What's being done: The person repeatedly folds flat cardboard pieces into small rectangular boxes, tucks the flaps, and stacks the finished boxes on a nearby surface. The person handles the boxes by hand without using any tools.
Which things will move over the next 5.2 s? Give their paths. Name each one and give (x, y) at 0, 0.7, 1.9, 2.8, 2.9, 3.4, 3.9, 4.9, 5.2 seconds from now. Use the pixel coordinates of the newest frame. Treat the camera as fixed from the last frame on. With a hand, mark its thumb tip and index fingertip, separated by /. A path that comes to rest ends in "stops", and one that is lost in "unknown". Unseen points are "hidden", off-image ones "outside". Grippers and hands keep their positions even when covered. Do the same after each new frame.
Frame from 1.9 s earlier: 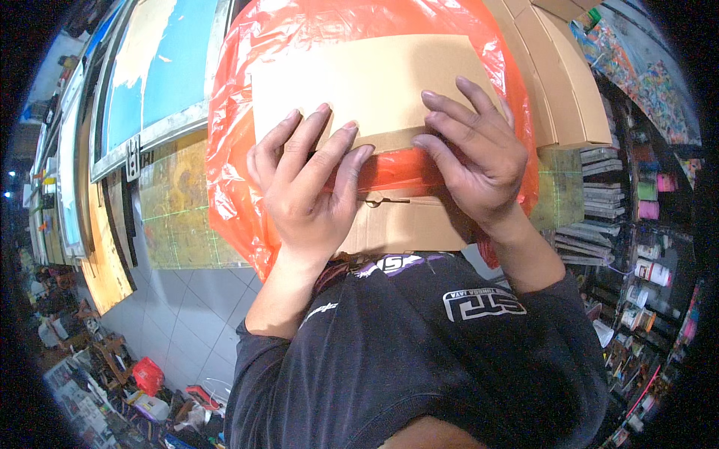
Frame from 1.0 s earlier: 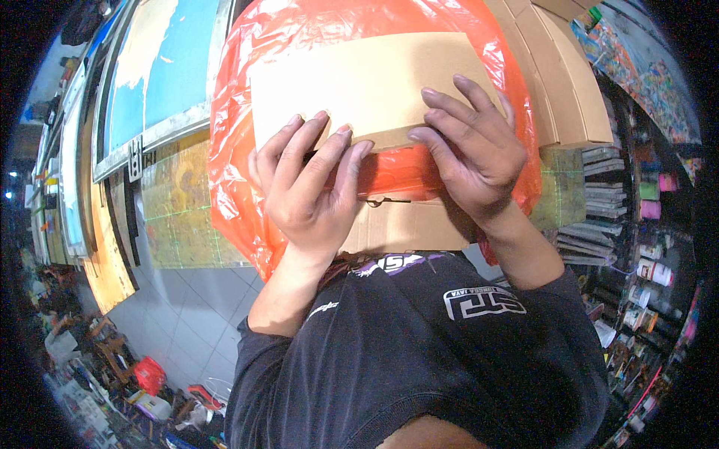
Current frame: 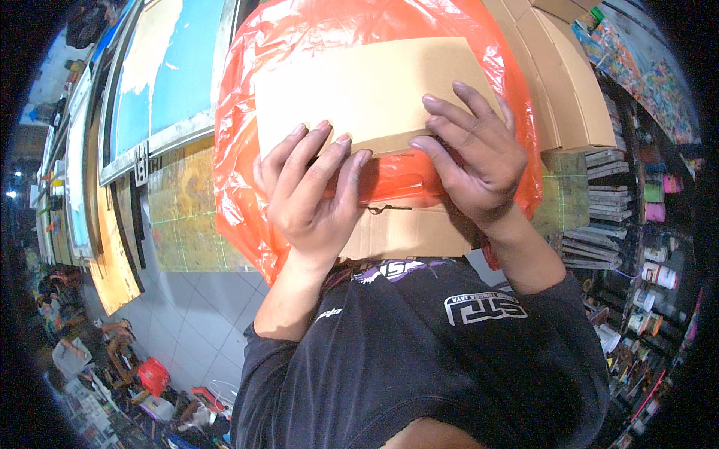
left hand: (357, 158)/(346, 141) (356, 151)/(344, 136) (366, 161)/(349, 146) (364, 161)/(348, 146) (365, 160)/(349, 145) (358, 145)/(337, 129) (395, 167)/(397, 145) (385, 179)/(383, 151) (385, 177)/(382, 147)
right hand: (420, 144)/(429, 125) (422, 134)/(432, 117) (431, 145)/(442, 124) (426, 144)/(438, 128) (427, 143)/(437, 128) (425, 141)/(435, 111) (424, 142)/(434, 105) (419, 145)/(430, 111) (416, 143)/(429, 110)

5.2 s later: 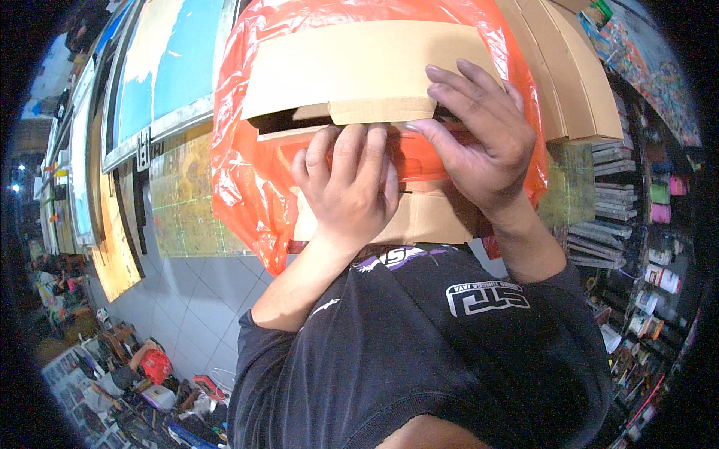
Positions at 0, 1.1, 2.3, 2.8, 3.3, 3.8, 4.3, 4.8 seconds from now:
folded brown cardboard box: (373, 79) (370, 77) (366, 78) (362, 76) (353, 73) (356, 64) (361, 67) (360, 68)
left hand: (385, 160)/(381, 128) (375, 159)/(363, 124) (364, 168)/(344, 121) (370, 173)/(362, 125) (331, 135)/(305, 99) (332, 123)/(316, 96) (337, 128)/(317, 104) (335, 127)/(317, 107)

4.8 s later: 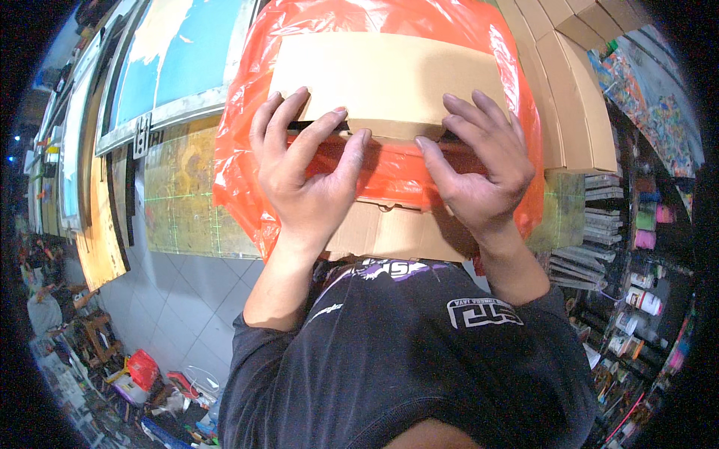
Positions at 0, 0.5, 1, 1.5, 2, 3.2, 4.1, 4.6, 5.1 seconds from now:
folded brown cardboard box: (388, 84) (387, 84) (386, 83) (386, 83) (386, 83) (379, 90) (382, 83) (385, 88) (409, 129)
right hand: (430, 143)/(446, 123) (429, 134)/(445, 119) (426, 133)/(443, 117) (425, 130)/(445, 113) (424, 131)/(443, 111) (423, 156)/(425, 132) (487, 127)/(524, 86) (489, 156)/(540, 67) (473, 174)/(508, 116)

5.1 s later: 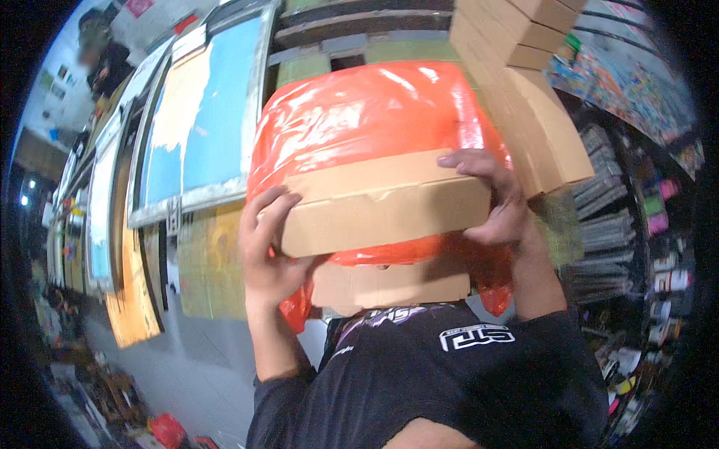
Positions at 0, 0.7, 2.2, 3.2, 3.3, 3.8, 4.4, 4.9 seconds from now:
folded brown cardboard box: (382, 202) (566, 112) stops
slotted brown cardboard box blank: (389, 283) (389, 283) (389, 283) (389, 283) (389, 283) (389, 283) (380, 272) (380, 269)
left hand: (324, 248)/(294, 194) (298, 234)/(239, 194) (296, 256)/(243, 220) (340, 310)/(322, 281) (328, 312)/(297, 279) (313, 298)/(284, 264) (322, 295)/(287, 253) (324, 299)/(291, 255)
right hand: (445, 224)/(455, 170) (574, 170)/(602, 153) (586, 51)/(590, 38) (590, 78)/(593, 69) (580, 68)/(582, 59) (375, 309)/(371, 274) (394, 294)/(393, 270) (408, 291)/(399, 271)

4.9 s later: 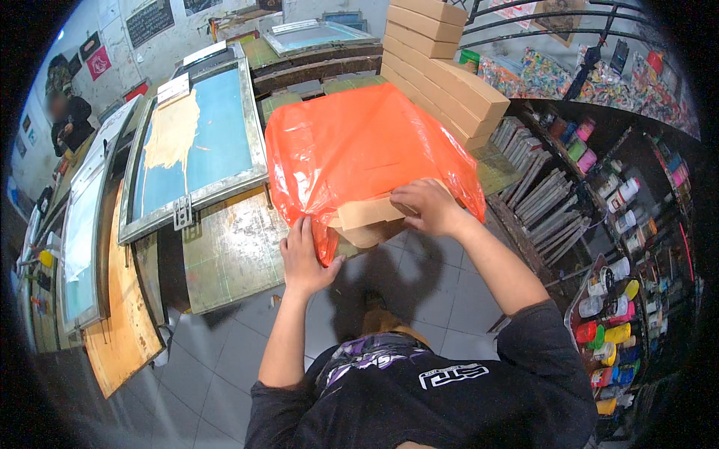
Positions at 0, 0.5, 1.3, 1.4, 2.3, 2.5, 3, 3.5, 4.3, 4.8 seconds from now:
slotted brown cardboard box blank: (382, 209) (389, 198) (410, 206) (421, 213) (386, 237) (380, 236) (399, 292) (456, 297) (352, 169) (352, 158)
left hand: (339, 259)/(307, 217) (330, 250)/(303, 218) (312, 244)/(294, 230) (315, 247)/(295, 231) (316, 254)/(310, 237) (316, 259)/(312, 243) (300, 292)/(296, 277) (389, 344)/(392, 318) (297, 213)/(290, 190) (291, 193)/(288, 186)
right hand: (408, 220)/(397, 202) (412, 204)/(396, 188) (472, 225)/(460, 202) (495, 228)/(490, 206) (462, 210)/(475, 190) (478, 193)/(477, 189) (477, 226)/(471, 225) (566, 231)/(559, 202) (427, 175)/(430, 143) (415, 236)/(391, 201)

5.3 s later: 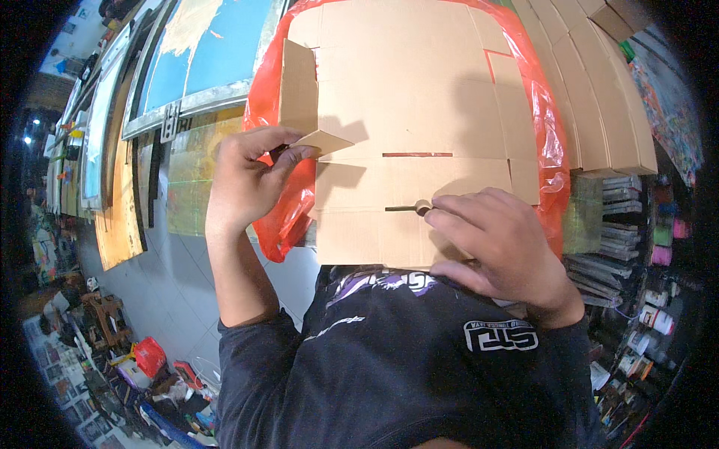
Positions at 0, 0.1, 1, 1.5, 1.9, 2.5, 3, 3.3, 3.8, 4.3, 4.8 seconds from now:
slotted brown cardboard box blank: (418, 118) (419, 118) (413, 119) (413, 106) (408, 83) (429, 83) (437, 86) (441, 84) (449, 104) (435, 114) (430, 130)
left hand: (303, 151)/(301, 140) (313, 156)/(312, 143) (347, 166)/(349, 158) (346, 162)/(356, 152) (355, 171)/(363, 157) (344, 153)/(342, 142) (348, 170)/(337, 168) (342, 175)/(330, 174) (333, 203)/(325, 185) (360, 216)/(339, 166) (357, 232)/(305, 181)
right hand: (446, 266)/(440, 215) (455, 257)/(440, 207) (445, 263)/(439, 213) (469, 213)/(464, 191) (467, 124)/(452, 103) (536, 142)/(541, 129) (541, 172)/(547, 139) (564, 146)/(553, 133) (572, 168)/(572, 158) (558, 186)/(539, 173) (526, 220)/(538, 191)

